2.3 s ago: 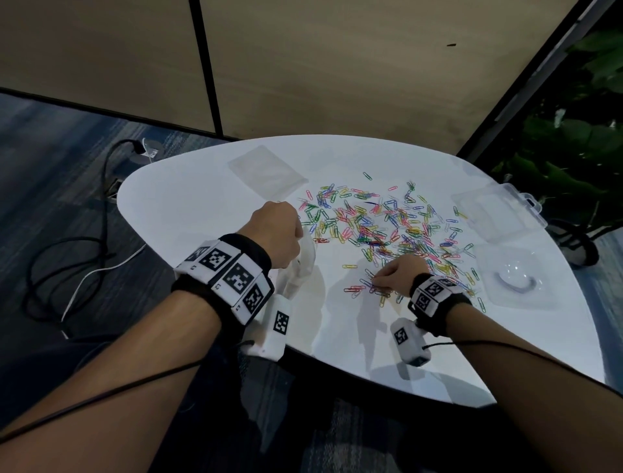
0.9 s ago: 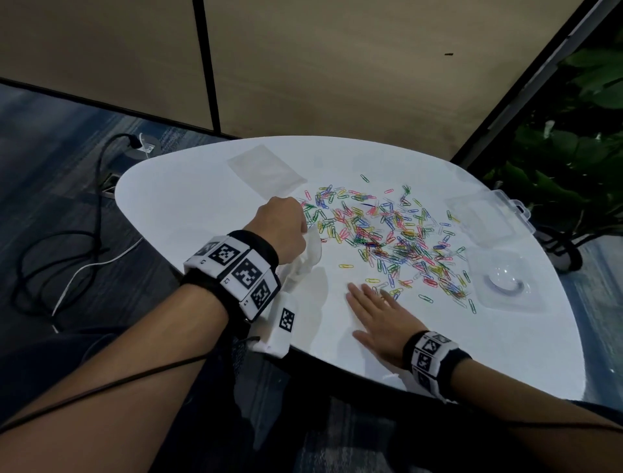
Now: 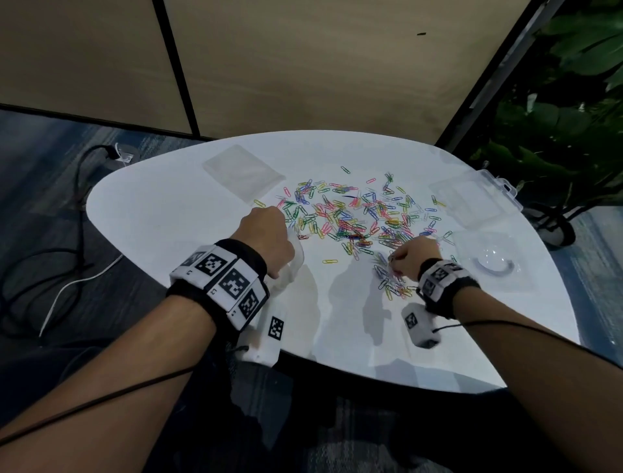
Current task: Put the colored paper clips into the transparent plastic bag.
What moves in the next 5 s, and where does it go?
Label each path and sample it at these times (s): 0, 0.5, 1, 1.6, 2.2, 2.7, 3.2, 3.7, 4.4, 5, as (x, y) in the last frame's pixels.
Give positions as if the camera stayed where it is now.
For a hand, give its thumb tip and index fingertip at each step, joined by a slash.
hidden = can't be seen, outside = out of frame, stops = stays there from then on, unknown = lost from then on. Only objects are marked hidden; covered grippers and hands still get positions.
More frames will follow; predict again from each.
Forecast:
transparent plastic bag: (288, 267) (303, 281) (301, 281) (298, 265) (296, 266) (297, 267) (287, 277) (295, 261) stops
bunch of colored paper clips: (391, 263) (319, 248) hidden hidden hidden hidden hidden hidden hidden hidden
bunch of colored paper clips: hidden hidden hidden hidden (357, 249) (313, 220) hidden hidden hidden hidden
left hand: (278, 249)/(282, 247) (304, 241)/(309, 249) (296, 234)/(309, 247) (281, 233)/(288, 237) (277, 235)/(284, 242) (281, 233)/(287, 240) (280, 235)/(296, 242) (276, 230)/(284, 234) (280, 234)/(289, 233) (287, 236)/(291, 239)
right hand: (395, 266)/(391, 267) (323, 250)/(321, 247) (317, 257)/(304, 263) (337, 279)/(324, 253) (363, 249)/(364, 255) (315, 220)/(314, 219) (306, 253)/(291, 255) (345, 228)/(331, 224) (383, 294)/(366, 266) (389, 270)/(382, 274)

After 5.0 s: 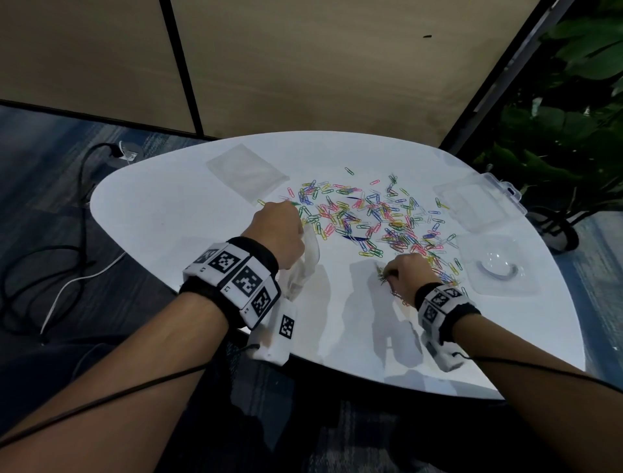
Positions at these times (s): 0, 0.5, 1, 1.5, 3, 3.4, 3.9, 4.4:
transparent plastic bag: (303, 265) (306, 268) (295, 278) (309, 261) (303, 271) (296, 276) (299, 261) (303, 264)
bunch of colored paper clips: (385, 276) (326, 235) hidden hidden hidden hidden hidden hidden
bunch of colored paper clips: hidden hidden hidden (408, 290) (311, 231) hidden hidden hidden
left hand: (292, 236)/(296, 239) (301, 236)/(307, 236) (296, 237)/(311, 242) (296, 232)/(304, 233) (293, 235)/(303, 240) (295, 236)/(308, 237) (287, 228)/(297, 228) (292, 228)/(304, 228)
right hand: (393, 272)/(386, 276) (328, 236)/(328, 233) (321, 254)/(302, 261) (400, 317)/(417, 284) (317, 226)/(315, 225) (308, 247)/(303, 250) (351, 276)/(338, 251) (399, 251)/(394, 249)

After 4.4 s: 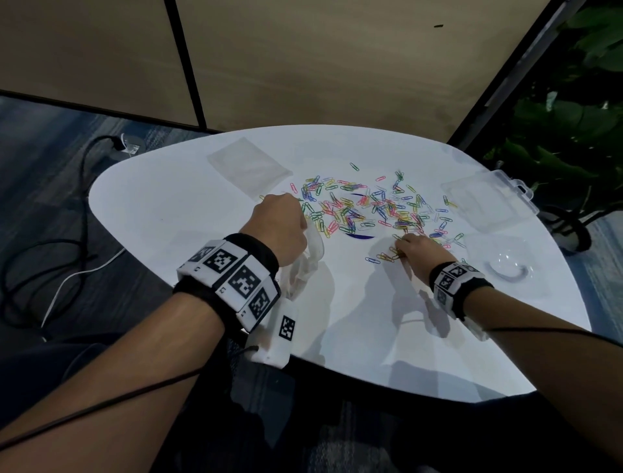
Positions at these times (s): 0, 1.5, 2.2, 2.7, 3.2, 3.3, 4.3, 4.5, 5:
transparent plastic bag: (304, 263) (301, 264) (305, 263) (307, 262) (304, 278) (307, 278) (341, 266) (353, 269) (394, 269)
bunch of colored paper clips: hidden hidden hidden hidden hidden hidden hidden (426, 284) (410, 250)
left hand: (293, 226)/(306, 226) (290, 228)/(297, 230) (293, 230)/(305, 228) (299, 230)/(308, 230) (308, 232)/(320, 233) (308, 231)/(323, 235) (332, 235)/(345, 235) (343, 238)/(357, 237) (390, 235)/(401, 237)
right hand: (405, 250)/(399, 248) (366, 253)/(352, 243) (412, 253)/(410, 256) (381, 221)/(381, 219) (322, 254)/(315, 242) (327, 255)/(312, 253) (430, 290)/(421, 292) (430, 276)/(423, 277) (416, 249)/(413, 248)

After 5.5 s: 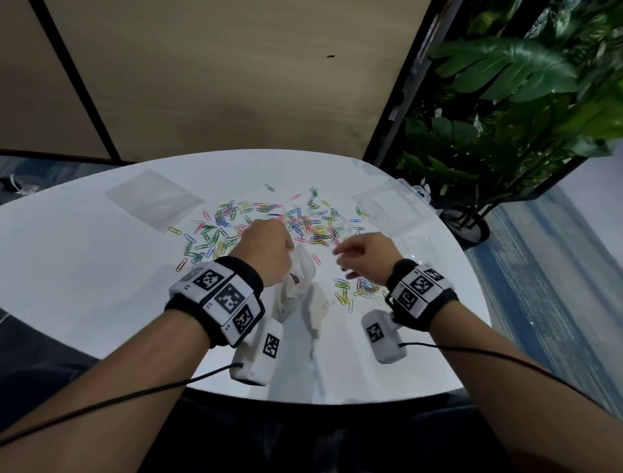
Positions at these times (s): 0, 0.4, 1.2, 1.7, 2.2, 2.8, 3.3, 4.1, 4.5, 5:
transparent plastic bag: (295, 279) (273, 274) (263, 277) (274, 277) (265, 274) (250, 282) (251, 279) (255, 293) (259, 275) (258, 273)
bunch of colored paper clips: hidden (363, 286) (338, 266) (284, 246) hidden hidden hidden hidden hidden hidden
left hand: (279, 249)/(292, 247) (258, 244)/(271, 244) (248, 246)/(262, 246) (260, 248)/(272, 246) (247, 248)/(262, 246) (234, 248)/(246, 250) (234, 248)/(249, 245) (252, 253)/(267, 253) (247, 243)/(262, 243) (245, 243)/(258, 239)
right hand: (340, 263)/(334, 255) (351, 319)/(371, 283) (338, 261)/(339, 263) (287, 249)/(286, 250) (324, 261)/(328, 248) (316, 260)/(336, 243) (324, 247)/(319, 249) (277, 266)/(266, 259) (284, 246)/(273, 243) (338, 268)/(354, 249)

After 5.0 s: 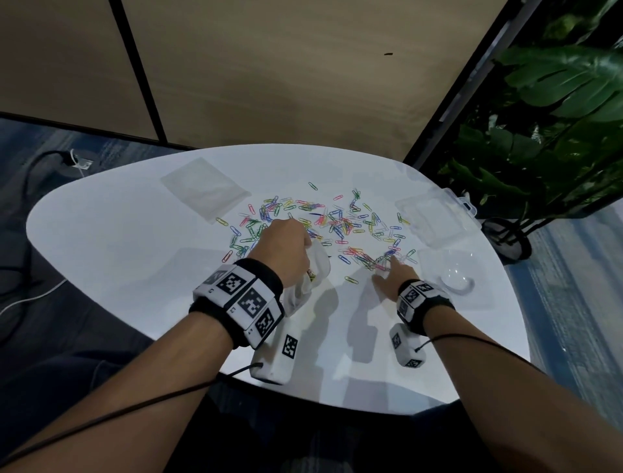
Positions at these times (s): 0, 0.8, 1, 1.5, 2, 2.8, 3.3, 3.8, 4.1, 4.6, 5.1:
transparent plastic bag: (307, 277) (304, 284) (307, 284) (298, 289) (296, 276) (288, 276) (289, 277) (293, 285) (301, 277) (291, 275) (295, 277)
bunch of colored paper clips: hidden hidden hidden hidden hidden (327, 249) (346, 257) (309, 253) hidden hidden hidden
left hand: (298, 247)/(309, 243) (299, 247)/(309, 244) (304, 249)/(314, 246) (292, 249)/(307, 258) (280, 244)/(292, 242) (273, 246)/(286, 241) (275, 246)/(288, 241) (290, 248)/(303, 243) (291, 245)/(305, 241) (276, 242)/(290, 238) (281, 244)/(296, 238)
right hand: (376, 275)/(393, 257) (363, 239)/(363, 238) (327, 255)/(324, 253) (319, 260)/(302, 258) (391, 314)/(402, 279) (330, 257)/(328, 244) (351, 251)/(351, 259) (312, 255)/(308, 255) (330, 248)/(318, 244) (383, 255)/(389, 229) (376, 251)/(376, 253)

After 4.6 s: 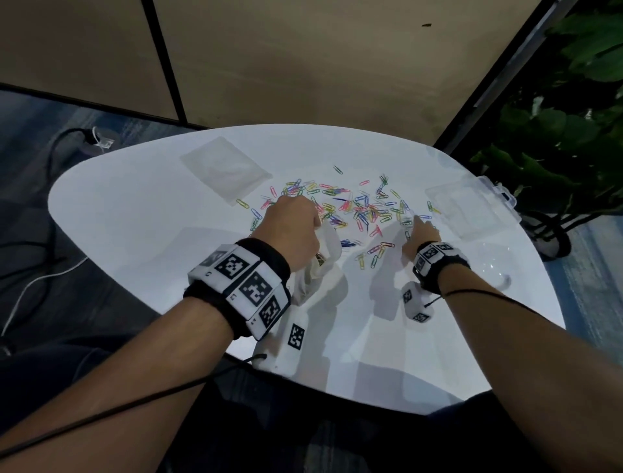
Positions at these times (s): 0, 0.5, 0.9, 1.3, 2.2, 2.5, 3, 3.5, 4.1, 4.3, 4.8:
bunch of colored paper clips: hidden hidden hidden hidden hidden hidden (379, 215) (337, 228) hidden hidden hidden
right hand: (411, 245)/(418, 218) (404, 240)/(403, 243) (392, 212)/(392, 212) (324, 246)/(325, 235) (406, 230)/(432, 220) (394, 213)/(396, 195) (384, 217)/(384, 216) (343, 225)/(337, 224) (358, 213)/(340, 209) (401, 226)/(403, 213) (368, 248)/(359, 234)

